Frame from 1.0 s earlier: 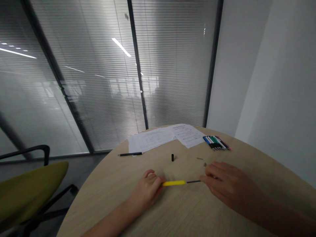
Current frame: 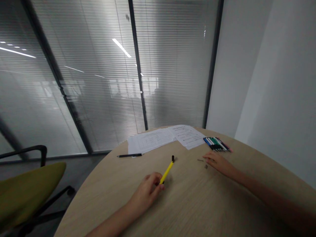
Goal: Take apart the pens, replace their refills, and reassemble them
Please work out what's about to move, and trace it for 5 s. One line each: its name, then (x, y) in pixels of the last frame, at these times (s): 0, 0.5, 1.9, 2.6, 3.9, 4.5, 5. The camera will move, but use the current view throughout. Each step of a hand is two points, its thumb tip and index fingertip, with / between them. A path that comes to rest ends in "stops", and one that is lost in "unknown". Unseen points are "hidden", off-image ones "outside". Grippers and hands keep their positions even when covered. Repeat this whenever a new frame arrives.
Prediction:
yellow pen barrel: (166, 174) (169, 180) (168, 179) (168, 179) (169, 181) stops
small metal spring: (200, 160) (201, 160) (200, 159) (194, 174) (195, 173) (195, 174) (192, 178)
right hand: (207, 160)/(202, 159) (206, 160)/(205, 162) (203, 159)/(201, 161) (196, 172)/(195, 175) (197, 171)/(197, 175) (197, 172)/(198, 176) (194, 176)/(196, 180)

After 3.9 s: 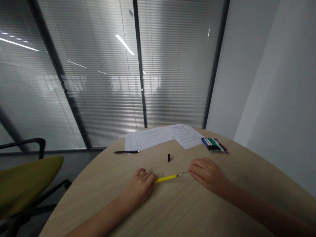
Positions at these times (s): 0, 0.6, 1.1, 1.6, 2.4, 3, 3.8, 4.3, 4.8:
yellow pen barrel: (163, 179) (163, 179) (164, 180) (168, 183) (153, 166) (160, 175) (162, 177) (163, 178) (164, 189)
small metal spring: (186, 172) (186, 173) (183, 177) (184, 180) (165, 158) (176, 170) hidden hidden hidden
black pen grip sleeve: (169, 158) (169, 158) (169, 158) (169, 158) (169, 159) (187, 165) (181, 172) (181, 173) (177, 185)
left hand: (152, 181)/(155, 182) (153, 181)/(156, 182) (154, 181)/(156, 183) (156, 184)/(159, 186) (145, 172)/(148, 171) (150, 180)/(154, 179) (151, 180)/(154, 181) (153, 181)/(155, 182) (157, 190)/(161, 190)
right hand: (191, 171)/(191, 175) (191, 172)/(192, 176) (189, 176)/(190, 180) (186, 180)/(186, 183) (172, 160)/(166, 158) (188, 168)/(186, 165) (184, 176)/(180, 173) (183, 176)/(180, 173) (181, 189)/(177, 186)

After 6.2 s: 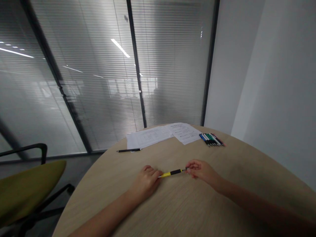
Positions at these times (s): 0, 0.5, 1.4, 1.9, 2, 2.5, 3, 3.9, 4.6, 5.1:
yellow pen barrel: (165, 174) (165, 174) (167, 178) (169, 179) (170, 179) (171, 181) (174, 182) (170, 177) stops
black pen grip sleeve: (175, 172) (175, 171) (178, 175) (179, 176) (180, 177) (180, 177) (184, 178) (180, 174) (182, 177) (181, 174)
metal pen tip cone: (187, 169) (187, 168) (187, 174) (187, 175) (187, 175) (188, 176) (191, 177) (188, 172) (190, 176) (189, 173)
left hand: (159, 178)/(162, 177) (159, 177)/(162, 176) (162, 179)/(165, 179) (163, 181)/(166, 180) (164, 181)/(166, 181) (164, 184)/(168, 182) (166, 187)/(172, 185) (164, 180)/(166, 179) stops
right hand: (186, 172)/(187, 169) (186, 171)/(187, 169) (186, 177)/(186, 175) (186, 178)/(186, 176) (186, 178)/(186, 176) (186, 180)/(186, 177) (187, 170)/(194, 185) (187, 176)/(187, 174) (188, 169)/(189, 180) (187, 173)/(190, 177)

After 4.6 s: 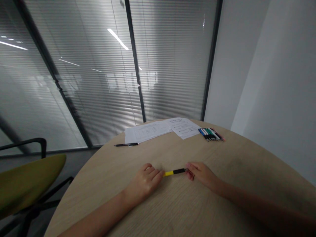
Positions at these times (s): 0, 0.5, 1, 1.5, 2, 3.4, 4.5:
right hand: (185, 164)/(186, 174) (184, 167)/(186, 172) (183, 169)/(182, 166) (185, 168)/(189, 175) (184, 173)/(183, 171) (185, 170)/(188, 177) (179, 175)/(175, 174)

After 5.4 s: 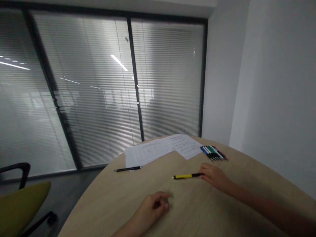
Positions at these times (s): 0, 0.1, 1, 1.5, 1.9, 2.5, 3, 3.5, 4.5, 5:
yellow pen barrel: (185, 176) (194, 160) (189, 167) (183, 176) (197, 177) (225, 157) (223, 159) (223, 158) (215, 155) (215, 154)
black pen grip sleeve: (196, 175) (202, 162) (194, 180) (186, 200) (193, 198) (217, 178) (216, 179) (216, 177) (215, 168) (219, 162)
metal pen tip cone: hidden hidden hidden (192, 214) (194, 209) (218, 187) (217, 188) (216, 186) (217, 178) (221, 168)
left hand: (167, 206)/(170, 200) (166, 206)/(170, 201) (172, 201)/(176, 191) (185, 184)/(188, 195) (189, 189)/(191, 204) (170, 186)/(170, 175) (169, 188)/(167, 174) (170, 188)/(166, 174) (171, 189)/(167, 175) (172, 191)/(168, 176)
right hand: (201, 175)/(199, 177) (206, 165)/(205, 166) unknown

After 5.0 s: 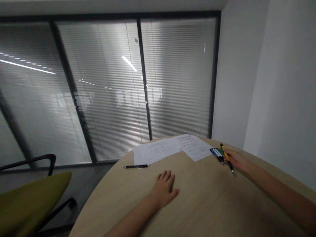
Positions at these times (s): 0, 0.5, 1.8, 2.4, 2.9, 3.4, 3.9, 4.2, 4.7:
yellow pen barrel: (227, 157) (208, 151) (212, 156) stops
black pen grip sleeve: (231, 166) hidden hidden hidden (217, 160) stops
black pen: (136, 167) (136, 167) (136, 167) (136, 167) (136, 167) (136, 167) (136, 166) (135, 170) (147, 167)
left hand: (179, 191)/(175, 176) (179, 192)/(175, 176) (178, 191)/(175, 176) (178, 192)/(175, 177) (178, 192)/(175, 176) (166, 181)/(165, 168) (140, 168)/(143, 165) (140, 167)/(145, 166) (150, 157)/(151, 157)
right hand: (220, 151)/(223, 150) (211, 153)/(208, 149) (216, 158)/(214, 156) unknown

